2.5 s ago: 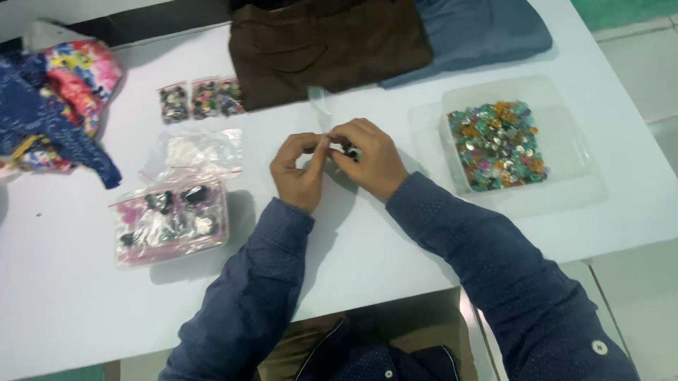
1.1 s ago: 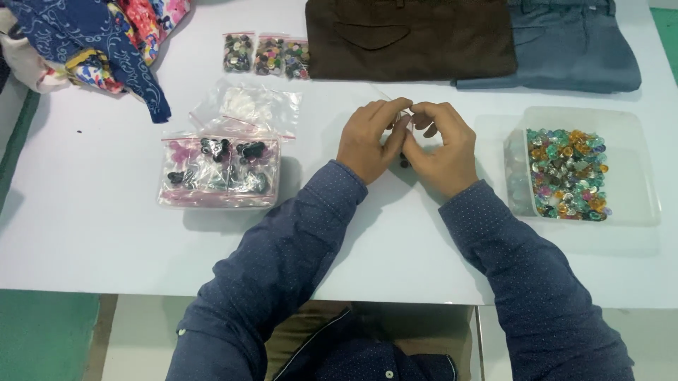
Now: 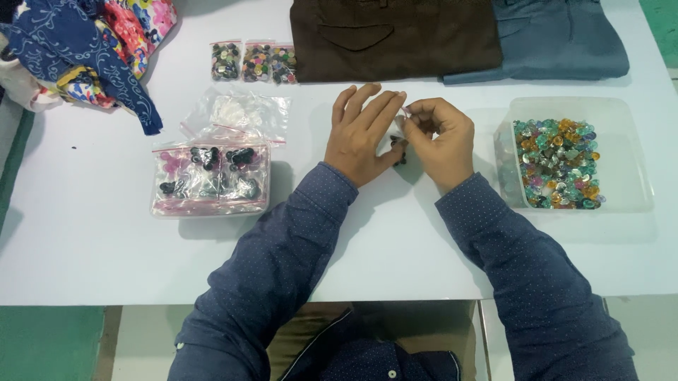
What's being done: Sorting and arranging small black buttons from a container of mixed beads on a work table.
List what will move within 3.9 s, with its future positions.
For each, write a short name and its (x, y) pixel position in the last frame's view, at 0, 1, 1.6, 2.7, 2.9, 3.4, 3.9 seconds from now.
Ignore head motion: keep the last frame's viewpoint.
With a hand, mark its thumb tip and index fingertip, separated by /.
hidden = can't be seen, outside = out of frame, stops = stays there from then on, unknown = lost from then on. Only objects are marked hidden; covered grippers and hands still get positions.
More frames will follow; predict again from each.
small clear zip bag: (394, 116) (372, 113) (383, 116) (375, 115) (383, 121) (369, 108) (375, 115)
pair of black buttons: hidden (393, 133) (398, 108) hidden hidden hidden hidden
pair of black buttons: hidden (396, 145) (396, 145) (405, 123) (409, 112) hidden hidden
left hand: (399, 139)/(405, 96) (383, 120)/(374, 89) (397, 128)/(387, 90) (389, 122)/(378, 88) (399, 132)/(389, 93) (383, 114)/(370, 81) (386, 121)/(379, 89)
right hand: (404, 115)/(407, 111) (407, 140)/(388, 137) (399, 112)/(395, 90) (407, 126)/(396, 118) (409, 114)/(400, 105) (402, 121)/(399, 111) (393, 159)/(390, 148)

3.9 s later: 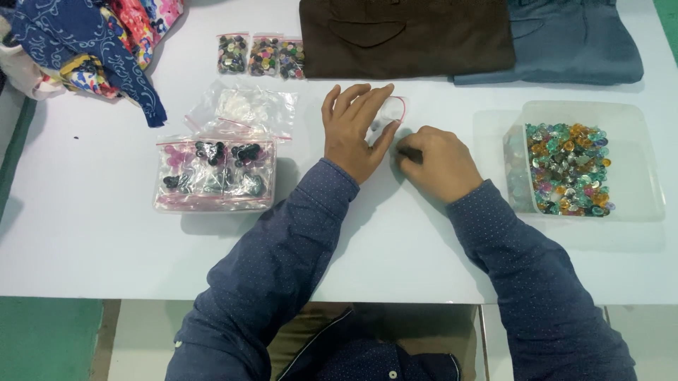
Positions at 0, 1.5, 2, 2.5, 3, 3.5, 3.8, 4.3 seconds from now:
small clear zip bag: (387, 114) (386, 114) (400, 123) (395, 130) (401, 135) (378, 136) (321, 133) (152, 152)
left hand: (398, 121)/(392, 88) (394, 122)/(386, 87) (409, 137)/(404, 98) (400, 131)/(400, 114) (400, 142)/(392, 107) (358, 150)/(352, 114) (279, 175)/(272, 151) (154, 196)/(151, 189)
right hand: (402, 159)/(400, 149) (410, 158)/(405, 150) (413, 121)/(416, 101) (401, 143)/(404, 139) (417, 129)/(414, 110) (389, 157)/(384, 146) (321, 143)/(315, 110) (166, 150)/(148, 134)

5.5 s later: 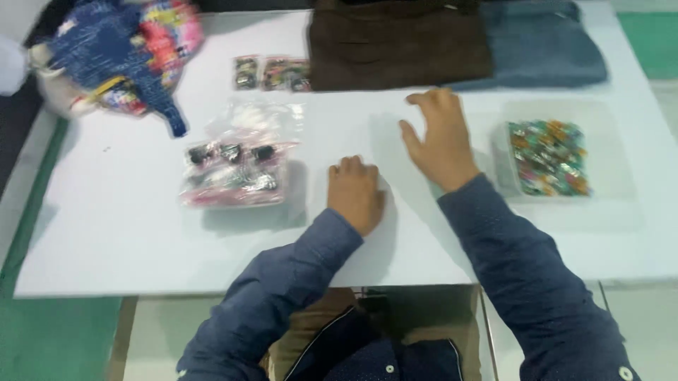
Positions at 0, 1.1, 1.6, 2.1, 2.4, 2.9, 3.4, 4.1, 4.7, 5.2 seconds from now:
small black button: hidden hidden hidden hidden hidden hidden hidden hidden (527, 126) (494, 122)
left hand: (380, 197)/(370, 177) (502, 165)/(521, 157) (501, 163)/(516, 156) (501, 160)/(521, 144) (499, 159)/(518, 145) (499, 154)/(520, 142) (500, 149)/(520, 139) (501, 150)/(521, 141) (523, 136)/(537, 120) (492, 127)/(501, 118)
right hand: (403, 123)/(408, 101) (551, 180)/(543, 168) (559, 166)/(539, 149) (541, 147)/(529, 143) (526, 158)/(515, 145) (516, 147)/(505, 142) (511, 146)/(500, 135) (519, 159)/(512, 155) (535, 129)/(529, 129) (523, 141)/(510, 137)

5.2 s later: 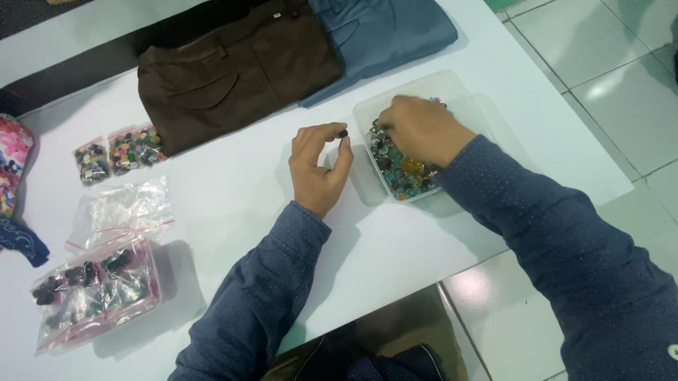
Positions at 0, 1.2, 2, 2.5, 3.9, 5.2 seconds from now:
small black button: (343, 133) (325, 150) (255, 179) (253, 181) (256, 183) (260, 184)
small black button: hidden (368, 125) (263, 177) stops
left hand: (344, 138)/(347, 127) (325, 156)/(329, 146) (251, 187)/(254, 177) (252, 188)/(247, 176) (261, 190)/(256, 181) (359, 159)/(381, 154)
right hand: (396, 128)/(385, 126) (369, 137)/(360, 125) (260, 188)/(253, 184) (259, 189)/(253, 180) (263, 190)/(261, 183) (411, 178)/(424, 200)

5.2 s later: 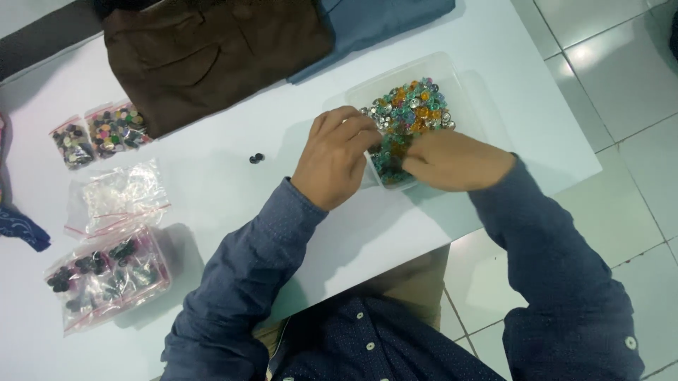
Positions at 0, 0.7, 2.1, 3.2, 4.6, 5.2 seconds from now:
small black button: hidden hidden (387, 131) (253, 176) (252, 167) (255, 167)
small black button: hidden hidden (402, 127) (269, 166) (259, 164) (262, 164)
left hand: (356, 144)/(378, 139) (331, 132)/(354, 127) (382, 139)/(384, 128) (252, 186)/(247, 178) (248, 176)/(245, 171) (245, 176)/(239, 166)
right hand: (407, 162)/(419, 181) (394, 156)/(392, 154) (406, 132)/(398, 117) (260, 178)/(257, 172) (253, 175)/(253, 172) (258, 176)/(255, 162)

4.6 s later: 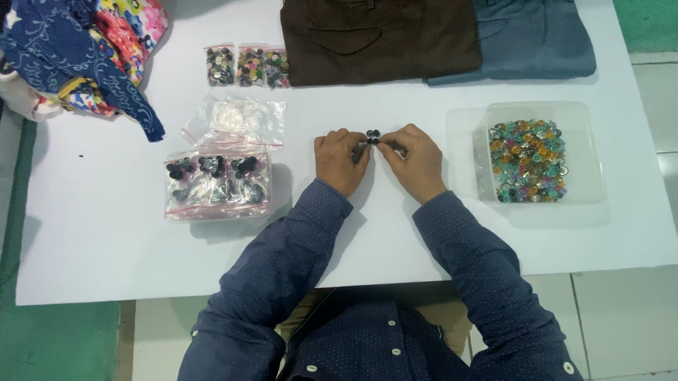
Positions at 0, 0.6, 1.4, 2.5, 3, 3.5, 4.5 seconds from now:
left hand: (366, 146)/(365, 142) (367, 144)/(365, 135) (501, 155)/(516, 158) (521, 167)/(514, 173) (502, 155)/(508, 147) (501, 156)/(514, 149) (509, 158)/(522, 151)
right hand: (382, 145)/(381, 143) (385, 148)/(387, 135) (505, 185)/(516, 211) (569, 173)/(554, 156) (515, 179)/(510, 170) (537, 165)/(525, 159) (555, 161)/(558, 144)

